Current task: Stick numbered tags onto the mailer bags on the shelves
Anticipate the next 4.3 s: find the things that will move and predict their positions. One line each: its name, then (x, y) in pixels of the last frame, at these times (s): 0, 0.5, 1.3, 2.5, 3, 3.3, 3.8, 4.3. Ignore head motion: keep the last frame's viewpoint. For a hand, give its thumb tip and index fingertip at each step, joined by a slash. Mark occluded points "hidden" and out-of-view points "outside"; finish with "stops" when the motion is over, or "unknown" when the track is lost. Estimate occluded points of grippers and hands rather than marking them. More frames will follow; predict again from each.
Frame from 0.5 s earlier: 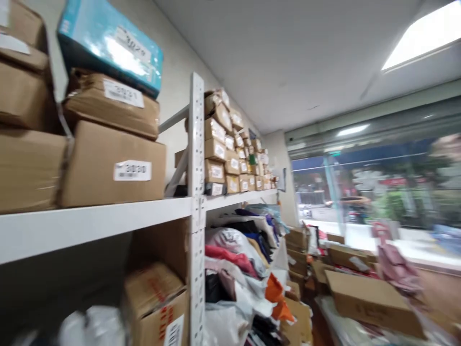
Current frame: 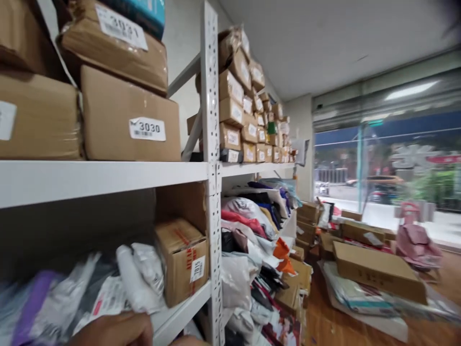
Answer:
long strip of numbered tags: hidden outside (127, 324) hidden (149, 316) (136, 307) (127, 323) (126, 327)
white tag numbered 3031: hidden (153, 333) (128, 304) (131, 295) hidden hidden hidden hidden
white tag numbered 3032: hidden outside (127, 328) hidden (148, 311) (137, 298) (132, 297) (136, 292)

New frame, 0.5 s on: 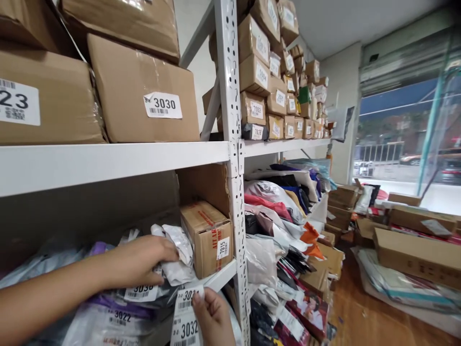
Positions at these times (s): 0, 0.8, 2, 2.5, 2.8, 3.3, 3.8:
long strip of numbered tags: (186, 322) (167, 286) hidden (184, 282) (172, 275) (167, 285) (166, 288)
white tag numbered 3031: (189, 296) (166, 271) (168, 264) hidden hidden hidden hidden
white tag numbered 3032: (186, 330) (167, 289) hidden (183, 279) (173, 268) (168, 266) (171, 262)
left hand: (160, 280)/(176, 273) (172, 261)/(169, 262) (164, 264)/(174, 241) unknown
right hand: (196, 294)/(189, 303) (175, 262)/(168, 277) unknown

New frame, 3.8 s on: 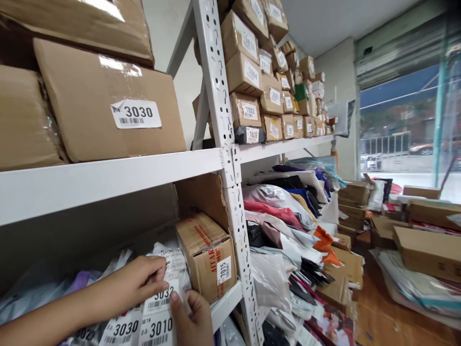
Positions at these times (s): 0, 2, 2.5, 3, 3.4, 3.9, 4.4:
long strip of numbered tags: (157, 328) hidden outside outside outside hidden hidden
small white mailer bag: (171, 265) (173, 285) (172, 280) (164, 277) stops
left hand: (171, 282)/(152, 287) (173, 298)/(173, 269) (186, 272)/(180, 251) outside outside outside unknown

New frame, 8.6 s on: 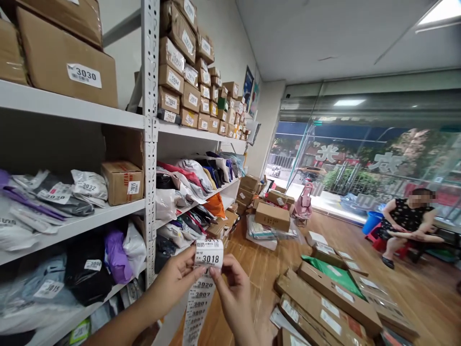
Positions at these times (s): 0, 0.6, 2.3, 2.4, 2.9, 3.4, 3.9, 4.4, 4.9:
long strip of numbered tags: (200, 298) (196, 313) (136, 288) (136, 285) (123, 277) (125, 279) (145, 277) (136, 261) (130, 263)
white tag numbered 3010: (191, 290) (203, 262) (133, 266) (133, 261) (125, 255) (124, 259) stops
white tag numbered 3011: hidden (202, 284) (138, 295) (136, 294) (128, 292) (121, 291) (144, 279) (135, 260) (121, 278)
white tag numbered 3018: (210, 257) (199, 300) hidden hidden hidden hidden hidden hidden hidden
purple mailer bag: (117, 256) (117, 256) (121, 252) (121, 252) (119, 246) (119, 246) (125, 246) stops
left hand: (207, 265)/(210, 248) (201, 272)/(189, 240) (110, 255)/(123, 253) (108, 256)/(120, 259) (129, 251)/(121, 258) (131, 252)/(119, 260) (122, 249)/(135, 241) (123, 256)/(127, 258) (113, 266)/(116, 263)
right hand: (212, 269)/(212, 270) (200, 306)/(195, 303) (141, 268)/(137, 281) (139, 264)/(136, 277) (131, 254)/(130, 271) (132, 259)/(131, 276) (144, 267)/(142, 273) (144, 242)/(139, 246) (135, 256)/(132, 260)

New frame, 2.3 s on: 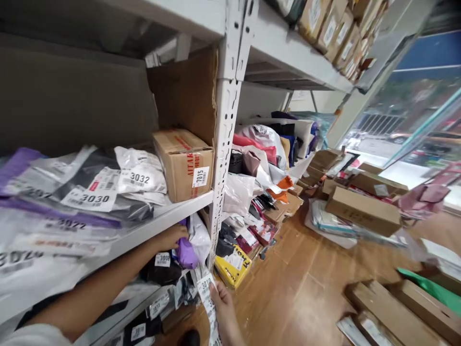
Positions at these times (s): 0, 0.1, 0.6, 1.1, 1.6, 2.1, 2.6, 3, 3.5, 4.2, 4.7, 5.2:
long strip of numbered tags: (210, 309) (208, 300) (191, 276) (194, 278) (214, 282) (202, 258) (197, 261) (194, 265) (199, 253) (198, 252) (201, 257) (212, 300)
white tag numbered 3010: (205, 285) (202, 274) (191, 254) (190, 258) stops
white tag numbered 3011: (208, 299) (205, 291) (198, 280) (193, 272) (213, 266) (203, 241) (196, 255) (193, 262) (198, 247) (199, 237) stops
purple mailer bag: (187, 251) (187, 250) (183, 242) (184, 240) (191, 248) stops
left hand: (176, 246)/(187, 245) (174, 247)/(186, 253) (194, 245)/(186, 249) (195, 243)/(184, 247) (186, 240)/(197, 230) (188, 245)/(192, 249) (180, 258)/(183, 257) (184, 265)/(182, 263) (177, 257)/(188, 256) (198, 232)/(197, 233) (197, 231)/(195, 232) (201, 234)/(197, 229)
right hand: (213, 283)/(208, 293) (208, 272)/(206, 283) (196, 249)/(197, 264) (198, 255)/(198, 271) (213, 270)/(209, 272) (208, 237)/(204, 239) (201, 252)/(198, 256) (198, 259)/(197, 260) (202, 241)/(201, 248) (205, 233)/(201, 245) (204, 236)/(205, 251) (225, 263)/(230, 281)

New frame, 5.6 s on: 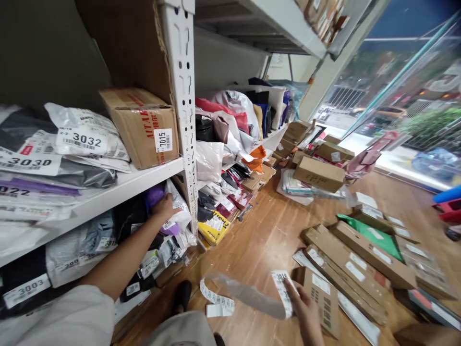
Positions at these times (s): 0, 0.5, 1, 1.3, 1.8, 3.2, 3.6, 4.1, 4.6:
long strip of numbered tags: (252, 296) (252, 296) (214, 277) (201, 269) (195, 266) (187, 266) (187, 258) (186, 260) (188, 265)
white tag numbered 3018: (280, 279) (252, 284) (214, 271) (198, 260) (193, 257) hidden hidden hidden hidden
white tag numbered 3019: hidden (253, 300) (214, 279) (200, 267) (194, 263) (183, 255) (186, 247) (183, 244) (182, 244)
left hand: (179, 207)/(172, 198) (178, 273)/(184, 269) (178, 240)/(182, 241) (182, 239)/(183, 235) (181, 243)/(183, 242) (178, 243)/(180, 236) (181, 244)/(180, 248) (183, 241)/(182, 241) (181, 241)/(183, 239)
right hand: (283, 278)/(283, 283) (256, 288)/(254, 294) (214, 270)/(215, 275) (200, 261)/(200, 259) (195, 257)/(192, 256) (186, 256)/(189, 260) (188, 249)/(186, 248) (186, 245)/(187, 249) (187, 251)/(189, 254)

